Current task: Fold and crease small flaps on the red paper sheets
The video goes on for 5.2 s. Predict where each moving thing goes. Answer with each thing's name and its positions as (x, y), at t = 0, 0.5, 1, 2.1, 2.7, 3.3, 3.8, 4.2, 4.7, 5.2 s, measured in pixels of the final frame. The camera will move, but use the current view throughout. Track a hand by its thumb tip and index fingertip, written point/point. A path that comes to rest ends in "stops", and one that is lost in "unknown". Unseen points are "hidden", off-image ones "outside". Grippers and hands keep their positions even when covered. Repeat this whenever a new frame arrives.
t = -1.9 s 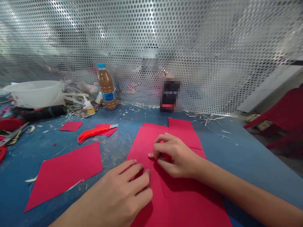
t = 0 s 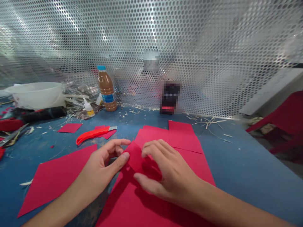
small folded red paper piece: (134, 157) (133, 166) (133, 167) (146, 180) (139, 166) (138, 171) (141, 166) (133, 163) (133, 170) (136, 173)
left hand: (130, 152)/(129, 145) (133, 158)/(129, 158) (133, 161)/(132, 152) (131, 172)/(142, 167) (126, 162)/(131, 156) (130, 168)/(134, 174) (123, 161)/(127, 160) (121, 157)/(121, 167) (121, 171)/(129, 169) (123, 175)/(137, 172)
right hand: (138, 173)/(143, 161) (132, 184)/(136, 171) (133, 186)/(137, 173) (141, 160)/(144, 156) (143, 163)/(147, 168) (140, 172)/(141, 178) (145, 163)/(146, 169) (152, 147)/(153, 152) (144, 170)/(142, 174) (144, 175)/(143, 185)

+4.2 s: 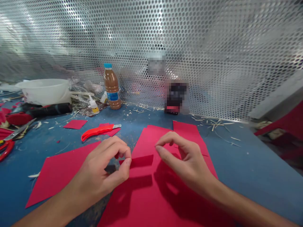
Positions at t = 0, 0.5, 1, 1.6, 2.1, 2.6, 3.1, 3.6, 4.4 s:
small folded red paper piece: (138, 161) (137, 169) (140, 172) (146, 155) (145, 169) (145, 173) (144, 162) (142, 162) (144, 174)
left hand: (126, 155)/(125, 165) (126, 169)/(134, 168) (128, 174)/(142, 172) (115, 154)/(128, 145) (135, 165)/(135, 178) (137, 175)/(136, 191) (129, 161)/(129, 172) (140, 173)/(137, 148) (138, 161)/(138, 166)
right hand: (158, 147)/(158, 152) (149, 170)/(146, 174) (149, 175)/(148, 185) (155, 158)/(155, 164) (160, 181)/(151, 171) (160, 184)/(153, 185) (166, 154)/(163, 149) (145, 156)/(159, 166) (146, 164)/(150, 173)

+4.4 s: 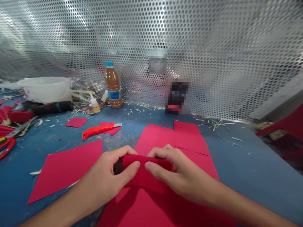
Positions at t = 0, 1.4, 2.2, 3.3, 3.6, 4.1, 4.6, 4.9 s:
small folded red paper piece: (145, 172) (145, 184) (146, 162) (144, 159) (145, 160) (145, 159) (141, 164) (141, 166)
left hand: (139, 160)/(139, 164) (143, 166)/(141, 174) (134, 160)/(138, 145) (141, 187)/(142, 154) (138, 190)/(145, 160) (130, 182)/(138, 166) (130, 168)/(137, 152) (134, 169)/(134, 154)
right hand: (147, 162)/(151, 171) (146, 169)/(149, 181) (154, 151)/(153, 145) (157, 160)/(148, 153) (157, 160)/(148, 153) (157, 160)/(149, 153) (155, 159)/(147, 151) (154, 172)/(152, 169)

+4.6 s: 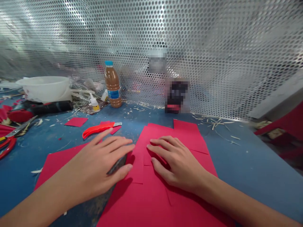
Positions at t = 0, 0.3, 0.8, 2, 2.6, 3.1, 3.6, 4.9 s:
small folded red paper piece: (141, 163) (141, 165) (141, 166) (146, 162) (148, 161) stops
left hand: (130, 166)/(137, 151) (134, 168)/(134, 153) (137, 179)/(140, 153) (144, 164)/(140, 166) (144, 163)/(141, 169) (145, 163)/(143, 172) (145, 163)/(141, 171) (144, 160)/(140, 168)
right hand: (155, 158)/(146, 150) (153, 170)/(151, 168) (151, 168)/(149, 169) (152, 169)/(150, 160) (147, 163)/(158, 176) (148, 162)/(162, 170) stops

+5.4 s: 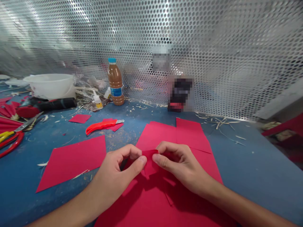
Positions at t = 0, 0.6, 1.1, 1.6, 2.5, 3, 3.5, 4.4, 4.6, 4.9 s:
small folded red paper piece: (149, 160) (141, 159) (140, 159) (140, 159) (140, 162) (141, 164) (142, 164) (146, 165) stops
left hand: (145, 157)/(140, 166) (135, 151)/(130, 161) (134, 152)/(130, 160) (134, 152)/(130, 160) (137, 168)/(138, 174) (137, 172)/(143, 169) (138, 177)/(138, 180) (148, 186)/(148, 182) (149, 188)/(145, 187) (151, 189)/(143, 188)
right hand: (152, 156)/(160, 165) (151, 162)/(144, 160) (150, 175)/(142, 171) (155, 178)/(145, 174) (152, 178)/(144, 175) (154, 167)/(143, 157) (154, 165)/(144, 155) (152, 164)/(149, 164) (150, 166)/(153, 168) (152, 165)/(153, 167)

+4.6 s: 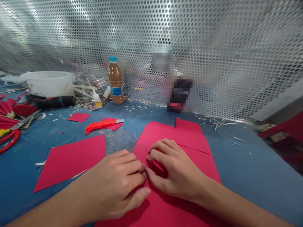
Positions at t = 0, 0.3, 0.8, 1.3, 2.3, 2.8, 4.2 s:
small folded red paper piece: (144, 165) (144, 164) (145, 163) (144, 169) (145, 168) (143, 160) (151, 158)
left hand: (149, 188)/(145, 187) (151, 189)/(142, 189) (150, 189)/(143, 189) (140, 169)/(144, 172) (137, 166)/(148, 158) (138, 156)/(143, 146) (141, 163)/(148, 154)
right hand: (150, 166)/(153, 168) (152, 165)/(153, 168) (153, 152)/(151, 154) (154, 158)/(155, 165) (157, 167)/(157, 168) (150, 169)/(148, 157) (155, 149)/(153, 156)

